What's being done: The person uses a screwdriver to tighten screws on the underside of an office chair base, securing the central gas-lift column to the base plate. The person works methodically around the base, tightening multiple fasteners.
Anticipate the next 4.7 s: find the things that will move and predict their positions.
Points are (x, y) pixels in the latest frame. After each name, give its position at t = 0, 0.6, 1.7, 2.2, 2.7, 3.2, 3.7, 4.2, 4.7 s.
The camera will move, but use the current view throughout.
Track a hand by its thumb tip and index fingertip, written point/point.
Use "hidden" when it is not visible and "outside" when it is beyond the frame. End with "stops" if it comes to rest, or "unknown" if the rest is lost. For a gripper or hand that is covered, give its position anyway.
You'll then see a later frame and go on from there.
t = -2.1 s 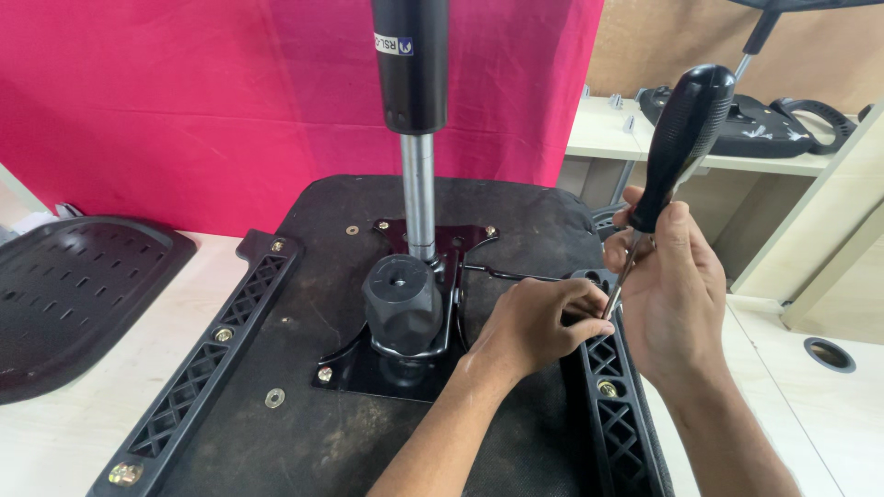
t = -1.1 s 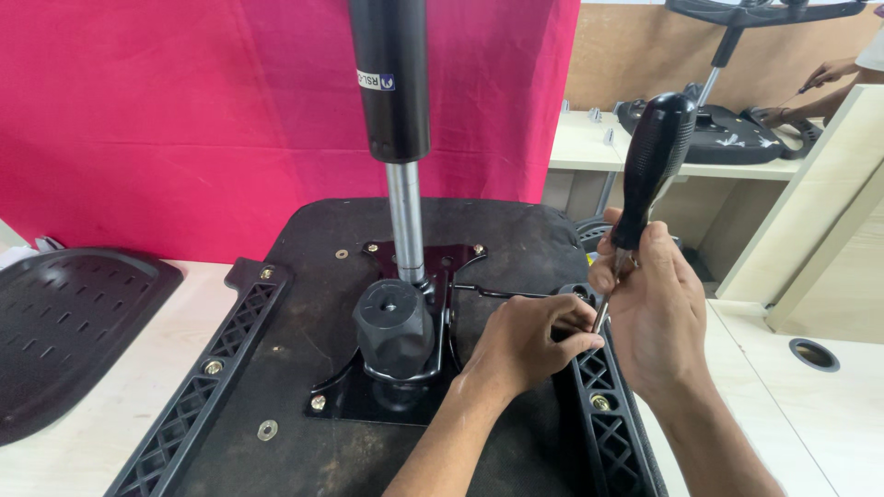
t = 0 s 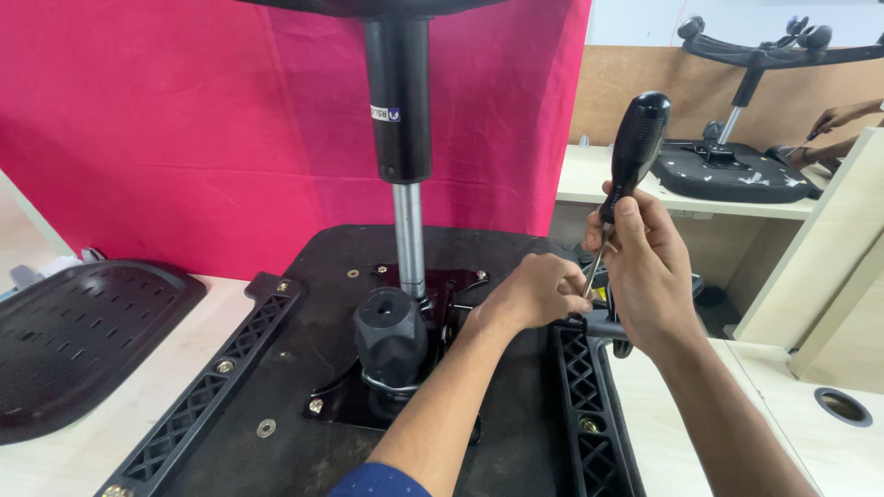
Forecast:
black-handled screwdriver: (623, 185) (621, 190) (629, 192) (641, 191) (637, 181) (655, 180) (634, 194) (668, 175) (644, 171)
left hand: (588, 308)/(585, 296) (583, 312)/(586, 306) (583, 314)/(585, 307) (585, 315)/(583, 307) (586, 310)/(586, 306) (590, 312)/(584, 304) (581, 310)/(580, 305) (597, 292)/(591, 303) (593, 287)/(590, 303)
right hand: (630, 204)/(604, 188) (601, 207)/(611, 199) (601, 165)/(602, 208) (618, 184)/(630, 231) (609, 159)/(614, 182) (616, 176)/(652, 208) (595, 177)/(611, 210) (630, 164)/(653, 199) (615, 161)/(623, 185)

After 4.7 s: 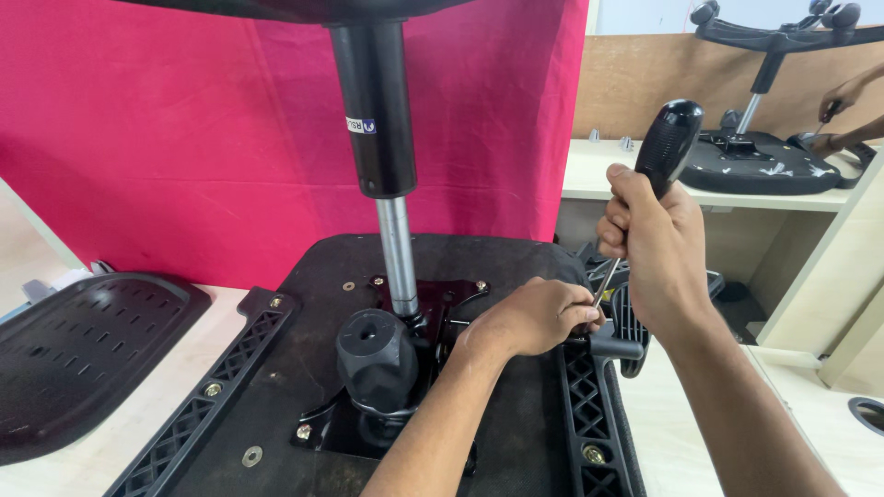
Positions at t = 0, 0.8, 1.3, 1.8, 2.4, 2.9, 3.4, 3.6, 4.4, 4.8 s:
black-handled screwdriver: (649, 182) (628, 188) (634, 188) (647, 196) (622, 193) (634, 195) (614, 200) stops
left hand: (597, 307)/(594, 322) (594, 314)/(585, 327) (597, 315)/(588, 316) (593, 319)/(587, 319) (592, 316)/(581, 323) (599, 319)/(583, 323) (599, 320)/(574, 335) (604, 323)/(575, 338) (604, 326)/(578, 341) (600, 317)/(580, 333)
right hand: (616, 172)/(625, 198) (599, 154)/(600, 204) (606, 172)/(624, 215) (625, 161)/(623, 197) (588, 168)/(595, 211) (599, 182)/(613, 217) (645, 190)/(592, 209) (660, 186)/(590, 207) (667, 186)/(599, 215) (654, 181)/(597, 208)

